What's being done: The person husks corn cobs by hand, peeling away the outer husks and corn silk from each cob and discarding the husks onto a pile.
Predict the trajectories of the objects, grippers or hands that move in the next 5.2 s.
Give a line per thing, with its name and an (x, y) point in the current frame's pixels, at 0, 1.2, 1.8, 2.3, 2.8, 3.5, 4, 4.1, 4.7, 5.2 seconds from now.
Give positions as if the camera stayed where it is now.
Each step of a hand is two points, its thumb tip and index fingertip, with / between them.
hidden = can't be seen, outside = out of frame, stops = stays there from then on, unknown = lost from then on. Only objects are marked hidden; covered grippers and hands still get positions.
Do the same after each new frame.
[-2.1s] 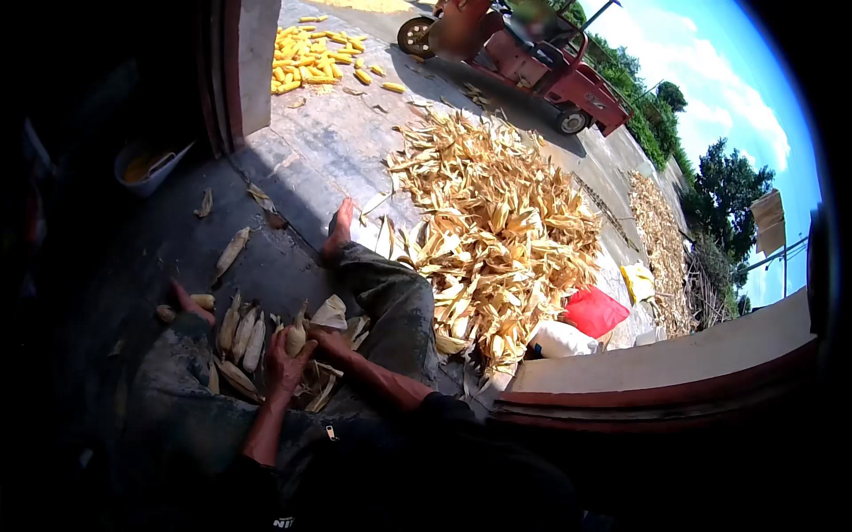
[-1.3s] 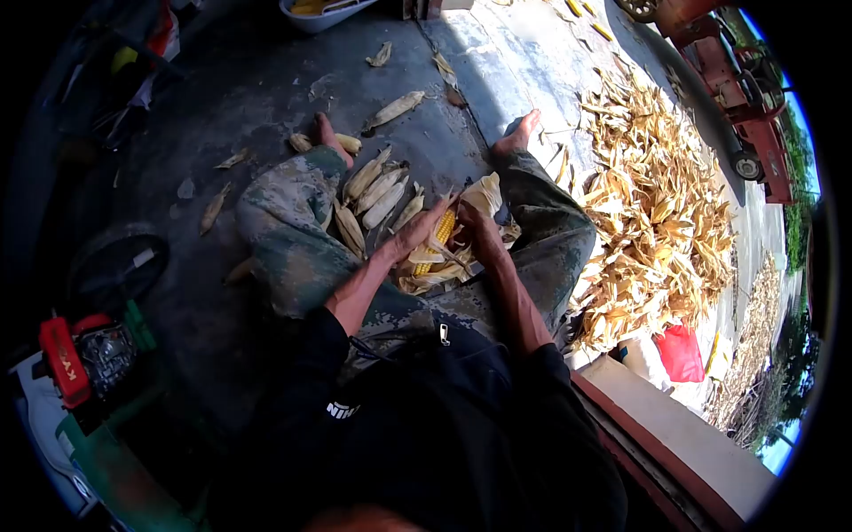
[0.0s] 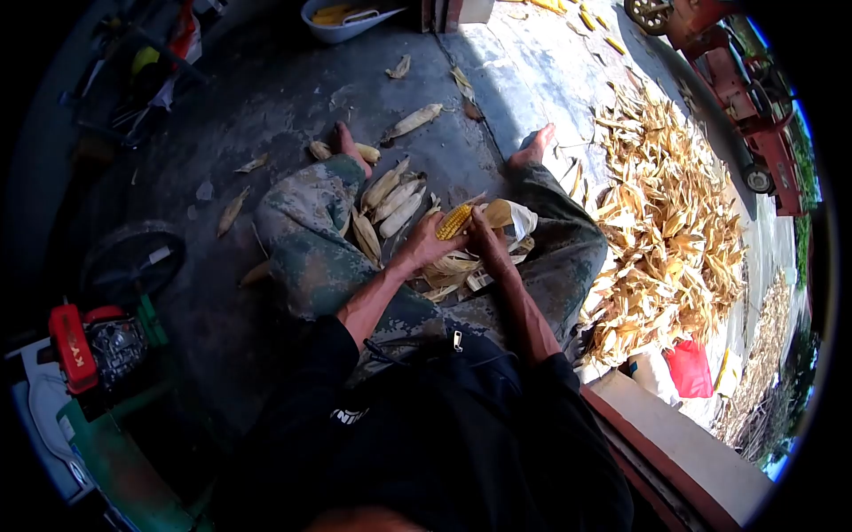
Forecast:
yellow corn cob: (453, 223) (461, 226) (416, 192) (439, 219) (437, 215) (432, 221) (421, 206) (427, 204) (454, 212) (466, 223)
bunch of dry corn husks: hidden hidden (459, 234) (443, 266) (436, 269) (419, 275) (635, 197) (675, 210) hidden hidden
left hand: (466, 237)/(451, 220) (474, 238)/(455, 219) (415, 182)/(421, 184) (455, 219)/(450, 205) (450, 211)/(426, 198) (442, 219)/(449, 219) (423, 195)/(436, 195) (425, 196)/(441, 196) (456, 236)/(447, 204) (448, 211)/(448, 205)
right hand: (482, 208)/(473, 219) (483, 217)/(475, 217) (475, 221)/(472, 228) (434, 258)/(433, 241) (438, 256)/(436, 257) (435, 272)/(432, 261) (643, 197)/(634, 198) (674, 214)/(680, 226) (450, 225)/(451, 225) (475, 221)/(466, 218)

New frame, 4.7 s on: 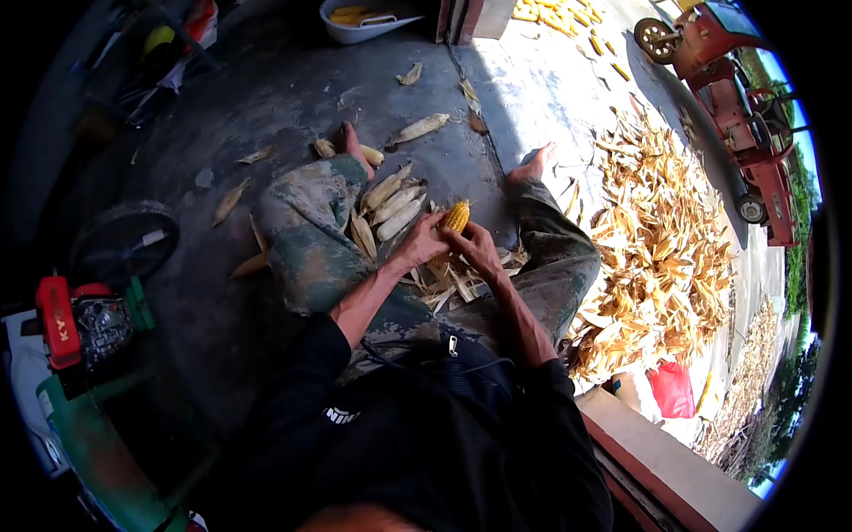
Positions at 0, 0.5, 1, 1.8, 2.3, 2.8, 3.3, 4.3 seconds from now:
yellow corn cob: (455, 219) (466, 231) (481, 223) (485, 230) (481, 228) (467, 248) hidden hidden
left hand: (455, 243)/(449, 211) (450, 217)/(450, 212) (466, 244)/(452, 226) (469, 259)/(475, 234) (467, 250)/(461, 253) (469, 266)/(461, 267) (453, 235)/(455, 235) (464, 246)/(462, 222)
right hand: (451, 231)/(451, 232) (475, 229)/(466, 227) (489, 224)/(483, 220) (495, 222)/(482, 226) (490, 221)/(475, 229) (475, 234)/(468, 241) (513, 77)/(515, 69) (533, 203)/(529, 212)

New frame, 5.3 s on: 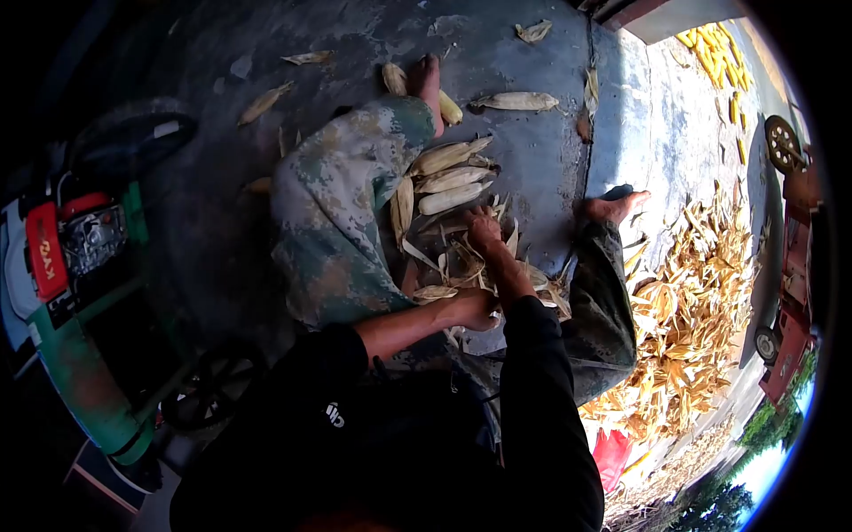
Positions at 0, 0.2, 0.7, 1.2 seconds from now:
unhusked corn ear: (457, 223) (462, 232) (529, 251) (518, 295)
left hand: (494, 321)/(496, 310) (494, 319)/(497, 308) (517, 281)/(510, 259) (506, 315)/(504, 282)
right hand: (469, 225)/(466, 217) (487, 241)/(484, 228) (508, 289)/(502, 280) (550, 298)/(539, 285)

